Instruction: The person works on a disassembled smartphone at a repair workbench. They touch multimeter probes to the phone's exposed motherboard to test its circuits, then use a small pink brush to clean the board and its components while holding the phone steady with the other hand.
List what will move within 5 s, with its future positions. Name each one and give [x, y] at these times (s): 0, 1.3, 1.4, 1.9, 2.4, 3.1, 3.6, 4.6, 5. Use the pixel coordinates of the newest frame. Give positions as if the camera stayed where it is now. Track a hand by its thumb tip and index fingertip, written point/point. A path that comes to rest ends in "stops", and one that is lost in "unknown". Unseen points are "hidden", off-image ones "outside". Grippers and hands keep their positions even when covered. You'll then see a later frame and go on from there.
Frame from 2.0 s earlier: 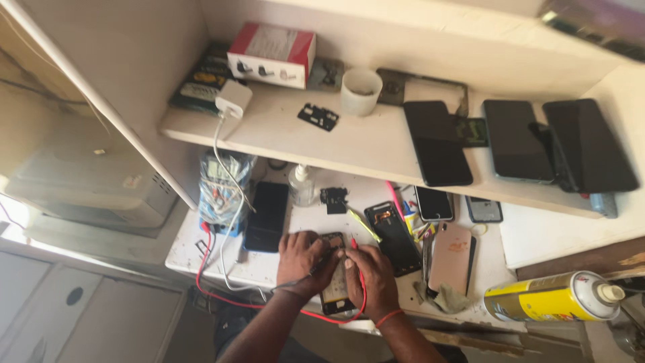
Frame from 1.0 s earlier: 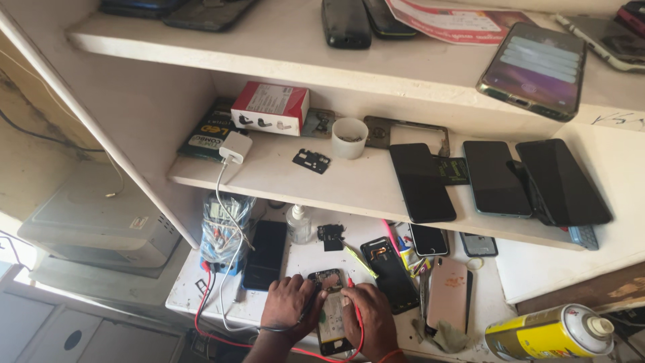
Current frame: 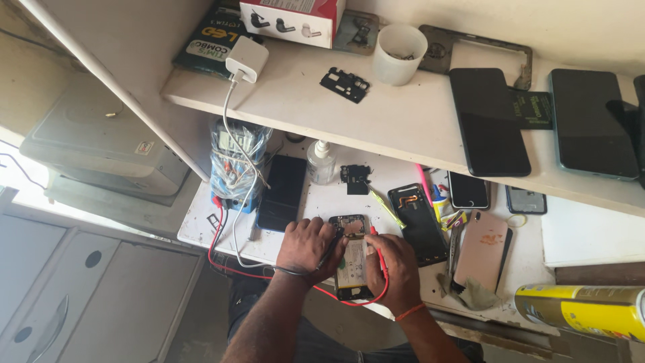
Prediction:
red multimeter probe: [379, 250] [380, 263] [377, 261] [367, 259] [368, 258] [368, 256] [371, 258] [369, 248] [373, 246]
black multimeter probe: [330, 250] [339, 262] [335, 259] [325, 256] [320, 257] [323, 263] [315, 261] stops
opened smartphone with exposed motherboard: [352, 258] [358, 267] [355, 265] [345, 262] [341, 263] [342, 269] [338, 265] stops
left hand: [343, 241]/[329, 236] [351, 253]/[341, 245] [347, 251]/[337, 243] [338, 248]/[327, 243] [331, 248]/[322, 240] [333, 252]/[325, 248] [331, 251]/[318, 245] [327, 251]/[313, 248] [325, 251]/[314, 245]
right hand: [371, 250]/[368, 237] [365, 264]/[368, 247] [363, 261]/[365, 244] [356, 259]/[356, 243] [360, 256]/[357, 240] [363, 262]/[359, 252] [362, 253]/[366, 237] [358, 243]/[354, 231] [363, 239]/[367, 228]

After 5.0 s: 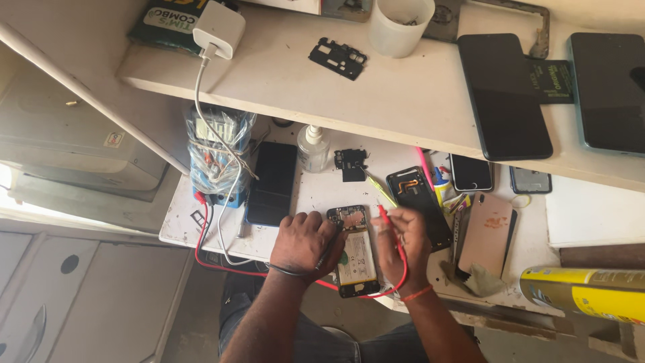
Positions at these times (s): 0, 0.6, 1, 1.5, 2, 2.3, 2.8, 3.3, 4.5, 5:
red multimeter probe: [392, 230] [375, 234] [373, 236] [373, 238] [374, 237] [370, 233] [360, 255] stops
black multimeter probe: [329, 249] [327, 248] [324, 251] [324, 252] [321, 253] [318, 253] stops
metal tweezers: hidden hidden hidden hidden hidden [451, 235] [448, 220] [445, 220] [440, 222] [382, 234]
opened smartphone with exposed motherboard: [354, 251] [351, 251] [350, 252] [350, 253] [348, 253] [346, 253] [343, 251] stops
left hand: [342, 238]/[330, 232] [341, 237]/[335, 216] [339, 238]/[336, 218] [339, 240]/[337, 220] [337, 239]/[335, 220] [335, 240]/[333, 219] [333, 239]/[330, 218] stops
right hand: [382, 224]/[386, 212] [368, 231]/[371, 223] [367, 231]/[370, 224] [366, 232]/[367, 226] [367, 231]/[367, 220] [385, 236]/[372, 208] [442, 234]/[451, 239] [436, 233]/[449, 240] [448, 230]/[441, 220] [367, 227]/[372, 221]

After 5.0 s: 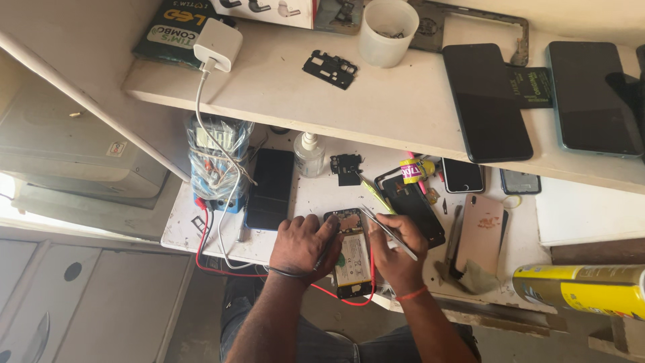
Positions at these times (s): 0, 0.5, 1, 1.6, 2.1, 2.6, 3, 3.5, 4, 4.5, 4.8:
metal tweezers: [390, 234] [382, 246] [381, 244] [379, 243] [377, 244] [373, 249] stops
right hand: [375, 228]/[379, 222] [366, 230]/[372, 228] [365, 228]/[372, 225] [363, 228]/[369, 225] [363, 231]/[367, 225] [359, 235]/[363, 227] [359, 236]/[360, 228] [366, 235]/[369, 228] stops

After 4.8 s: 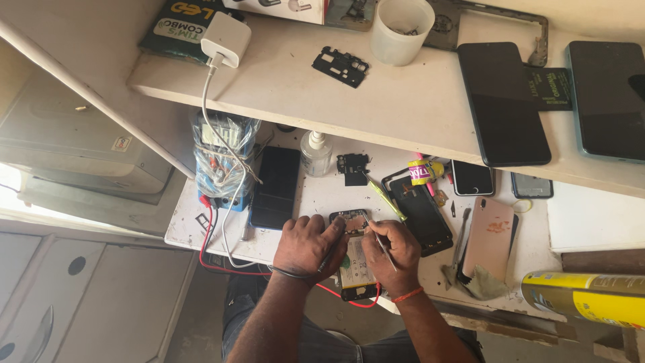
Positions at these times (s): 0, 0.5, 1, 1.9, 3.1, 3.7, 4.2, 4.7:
metal tweezers: [382, 246] [380, 250] [376, 254] [373, 255] [389, 248] [396, 247] stops
right hand: [369, 231]/[373, 225] [366, 233]/[369, 227] [364, 236]/[367, 228] [363, 237]/[365, 226] [374, 230]/[378, 224] [380, 226]/[387, 222] stops

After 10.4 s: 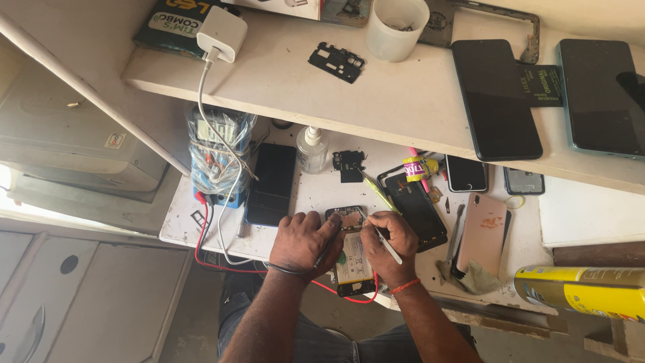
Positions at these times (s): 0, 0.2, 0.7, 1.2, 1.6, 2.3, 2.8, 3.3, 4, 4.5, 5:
metal tweezers: [383, 240] [383, 240] [382, 241] [381, 242] [380, 243] [382, 243] [380, 240] [397, 244] [388, 254] [389, 253] [419, 243]
left hand: [339, 239]/[337, 217] [340, 239]/[337, 217] [340, 239]/[337, 218] [340, 239]/[337, 219] [338, 240]/[337, 219] [339, 239]/[336, 218] [338, 239]/[337, 217] [339, 237]/[336, 216] [338, 236]/[322, 227] stops
right hand: [367, 224]/[372, 220] [367, 224]/[372, 220] [366, 224]/[370, 220] [365, 226]/[369, 221] [365, 228]/[368, 223] [365, 226]/[370, 221] [363, 225]/[367, 221] [376, 228]/[383, 220] [372, 240]/[373, 233] [375, 239]/[376, 234] [401, 244]/[422, 217]

